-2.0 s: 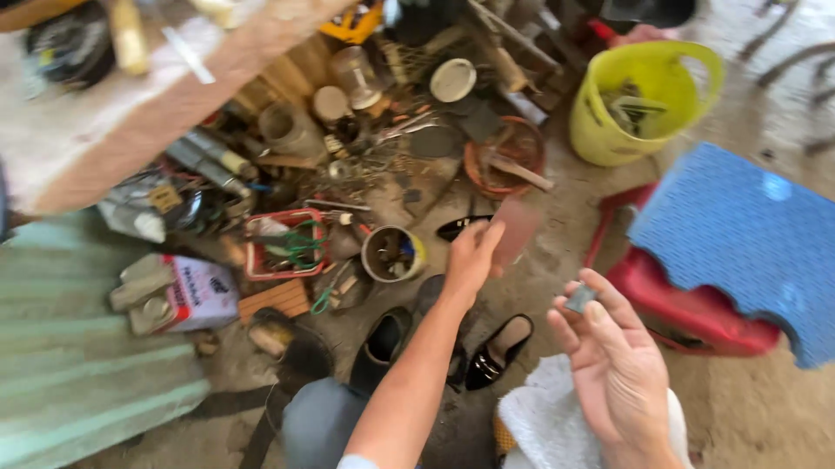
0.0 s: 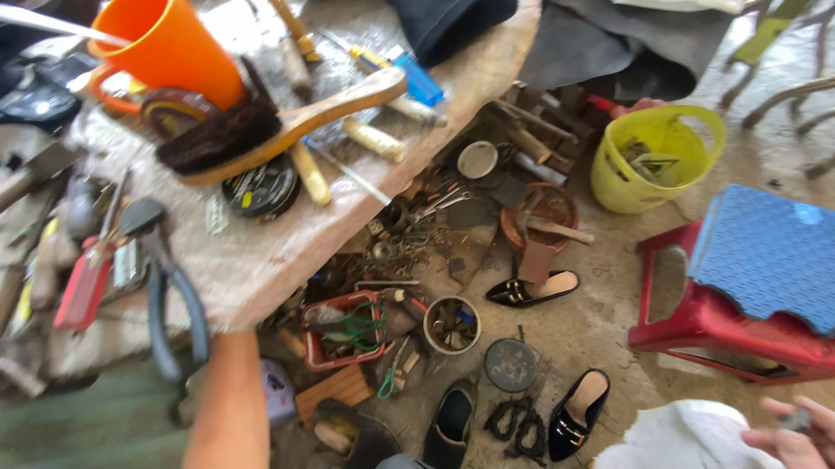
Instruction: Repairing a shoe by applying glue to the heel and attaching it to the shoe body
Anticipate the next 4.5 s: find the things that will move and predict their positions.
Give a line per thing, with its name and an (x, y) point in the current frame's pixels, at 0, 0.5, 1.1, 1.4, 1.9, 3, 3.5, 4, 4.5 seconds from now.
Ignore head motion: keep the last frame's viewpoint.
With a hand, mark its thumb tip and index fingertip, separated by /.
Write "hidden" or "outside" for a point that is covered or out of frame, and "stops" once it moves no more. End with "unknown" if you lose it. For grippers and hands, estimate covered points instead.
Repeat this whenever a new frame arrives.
small gray rubber heel tip: (796, 419) (732, 416) (612, 409) (625, 408) (644, 364) (699, 365) (705, 419) (666, 429) (668, 424)
white glue bottle: hidden (498, 336) (631, 362) (646, 359) (682, 333) (737, 331) (730, 376) (685, 379) (688, 376)
large black-handled scissors: (519, 419) (519, 419) (519, 419) (519, 419) (519, 419) (499, 444) (611, 411) (614, 402) (618, 392)
left hand: (323, 241)/(320, 225) (474, 358)/(471, 315) (561, 370)/(552, 323) (546, 382)/(549, 361) (506, 380)/(506, 392) (506, 467)/(482, 460) (592, 443)/(598, 391) (599, 435)/(580, 371) (601, 424)/(589, 365)
right hand: (774, 427)/(773, 395) (571, 430)/(547, 397) (617, 432)/(599, 400) (630, 426)/(612, 393) (640, 387)/(642, 347) (699, 389)/(694, 359) (707, 444)/(687, 408) (676, 456)/(652, 414) (674, 449)/(653, 412)

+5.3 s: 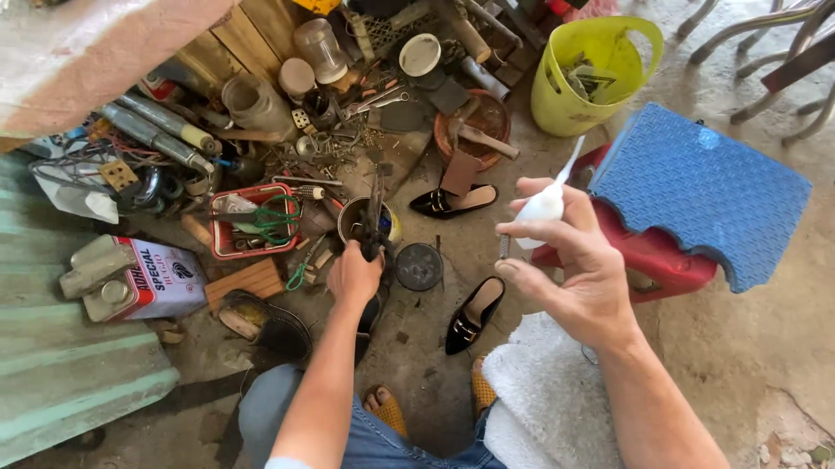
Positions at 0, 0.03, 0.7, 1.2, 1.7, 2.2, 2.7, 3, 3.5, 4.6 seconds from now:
small gray rubber heel tip: (504, 246) (501, 247) (465, 272) (516, 229) (599, 255) (611, 331) (598, 303) (555, 313) (545, 315) (571, 337)
white glue bottle: (540, 212) (536, 213) (498, 234) outside hidden hidden hidden hidden hidden hidden
black high-heeled mule shoe: (474, 315) (474, 315) (474, 315) (474, 315) (474, 315) (483, 298) (482, 269) (493, 345) (483, 346) (528, 386)
left hand: (380, 251)/(363, 257) (377, 253)/(361, 257) (492, 274)/(479, 229) (21, 25)/outside (238, 158)/(246, 157) (498, 316)/(476, 275) (493, 269)/(455, 212) (509, 387)/(458, 283) (514, 390)/(465, 299) (551, 409)/(520, 377)
right hand: (498, 270)/(501, 233) (495, 271)/(497, 234) (471, 292)/(464, 262) (512, 253)/(516, 213) (593, 275)/(601, 239) (620, 348)/(613, 315) (607, 321)/(602, 288) (562, 332)/(555, 298) (547, 335)/(548, 315) (587, 360)/(584, 345)

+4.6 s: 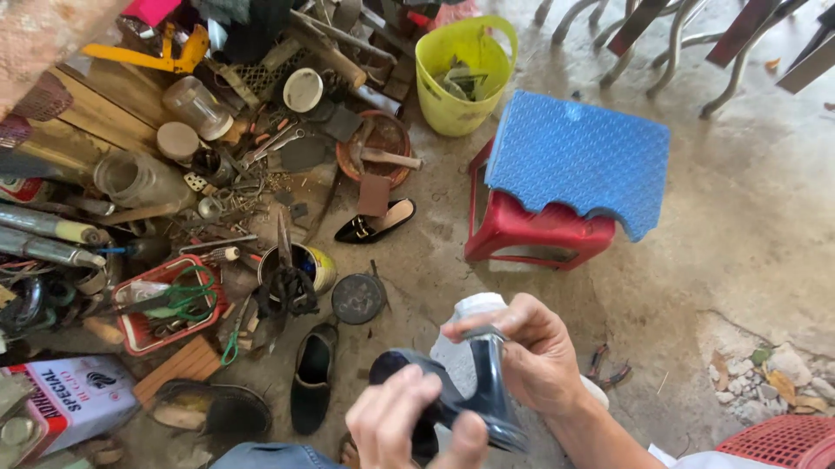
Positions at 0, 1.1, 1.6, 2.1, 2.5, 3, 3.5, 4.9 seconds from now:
small gray rubber heel tip: (484, 334) (459, 314) (474, 317) (543, 307) (507, 323) (504, 308) (484, 304) (480, 334)
white glue bottle: hidden hidden hidden hidden hidden hidden outside (296, 368)
black high-heeled mule shoe: (450, 397) (406, 362) (422, 370) (511, 362) (463, 345) (460, 323) (446, 335) (447, 339)
left hand: (473, 413)/(438, 392) (448, 380)/(376, 298) (457, 387)/(388, 292) (478, 347)/(469, 294) (445, 336)/(424, 279) (337, 366)/(305, 330) (16, 432)/outside (314, 385)/(287, 343)
right hand: (501, 352)/(498, 336) (467, 328)/(459, 312) (486, 339)/(485, 320) (536, 334)/(552, 289) (503, 343)/(516, 302) (500, 330)/(513, 289) (476, 313)/(489, 286) (477, 358)/(485, 316)

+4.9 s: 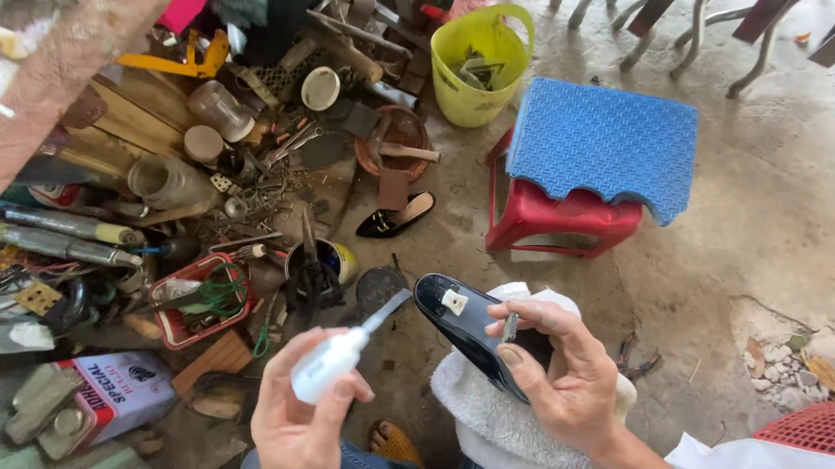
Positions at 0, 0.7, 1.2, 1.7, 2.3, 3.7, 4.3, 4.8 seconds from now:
small gray rubber heel tip: (510, 327) (496, 337) (493, 336) (496, 336) (497, 340) (497, 337) (502, 333) (503, 333)
white glue bottle: (329, 363) (350, 394) (367, 397) (365, 395) (371, 400) (369, 388) (361, 400) (367, 394)
left hand: (347, 379)/(319, 339) (376, 396)/(344, 367) (397, 399)/(345, 373) (394, 392)/(347, 372) (402, 394)/(356, 373) (398, 383)/(352, 368) (391, 394)/(348, 375) (394, 389)/(350, 374)
right hand: (507, 351)/(514, 309) (492, 357)/(499, 317) (489, 358)/(493, 318) (492, 358)/(496, 318) (492, 363)/(501, 321) (493, 359)/(503, 319) stops

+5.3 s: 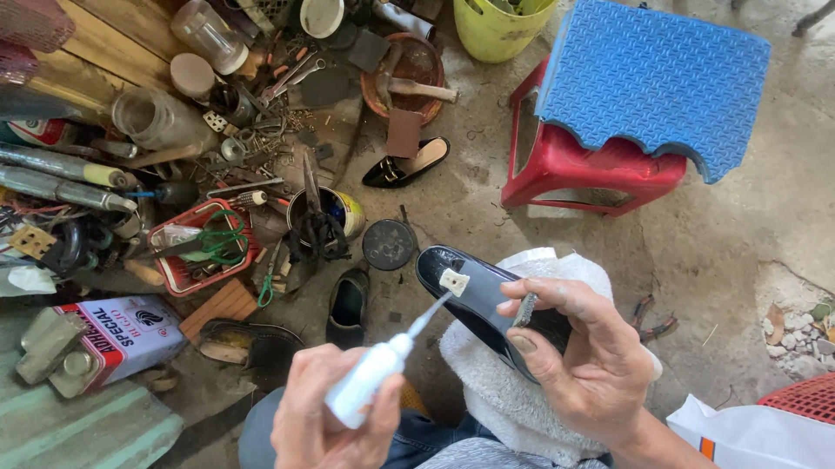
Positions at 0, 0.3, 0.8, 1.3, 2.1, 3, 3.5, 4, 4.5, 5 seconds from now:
small gray rubber heel tip: (524, 310) (524, 309) (523, 310) (526, 310) (528, 306) (561, 271) (576, 272) (602, 292) (568, 286) (460, 312)
white glue bottle: (368, 379) (363, 374) (379, 361) (377, 369) (356, 361) outside outside hidden hidden hidden
black high-heeled mule shoe: (483, 304) (482, 304) (482, 305) (485, 303) (485, 302) (511, 289) (523, 291) (537, 317) (467, 340) (395, 364)
left hand: (402, 376)/(357, 354) (392, 367)/(344, 346) (410, 355)/(363, 341) (406, 363)/(362, 342) (385, 355)/(338, 337) outside outside (456, 304)/(443, 237) (396, 302)/(433, 272) (420, 364)/(371, 315)
right hand: (516, 336)/(532, 291) (516, 336)/(532, 293) (516, 336)/(531, 288) (517, 334)/(533, 289) (521, 332)/(539, 287) (553, 292)/(555, 250) (569, 292)/(580, 247) (596, 319)/(612, 269) (568, 316)/(565, 268) (466, 337)/(452, 293)

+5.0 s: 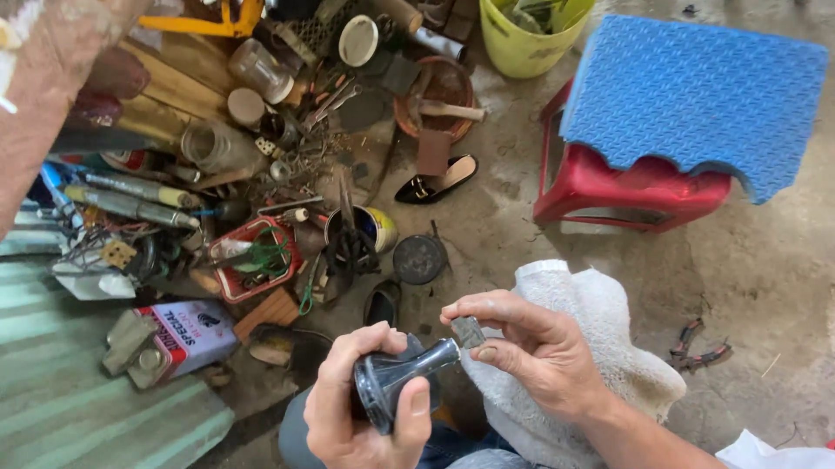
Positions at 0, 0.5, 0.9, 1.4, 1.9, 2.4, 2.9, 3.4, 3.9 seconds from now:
small gray rubber heel tip: (467, 331) (462, 342) (464, 342) (470, 326) (477, 309) (478, 307) (485, 308) (485, 296) (491, 285)
black high-heeled mule shoe: (398, 378) (400, 379) (405, 378) (411, 358) (423, 364) (429, 365) (437, 370) (442, 362) (461, 344)
left hand: (419, 380)/(380, 332) (426, 382)/(384, 332) (430, 379)/(388, 328) (435, 376)/(382, 295) (432, 356)/(381, 275) (446, 350)/(390, 274) (469, 394)/(399, 297) (474, 393)/(404, 302) (490, 376)/(421, 300)
right hand: (473, 355)/(460, 313) (467, 364)/(452, 322) (469, 363)/(452, 322) (473, 348)/(462, 308) (484, 330)/(487, 301) (486, 324)/(488, 300) (490, 333)/(497, 315) (491, 323)/(490, 296) (495, 311)/(487, 279)

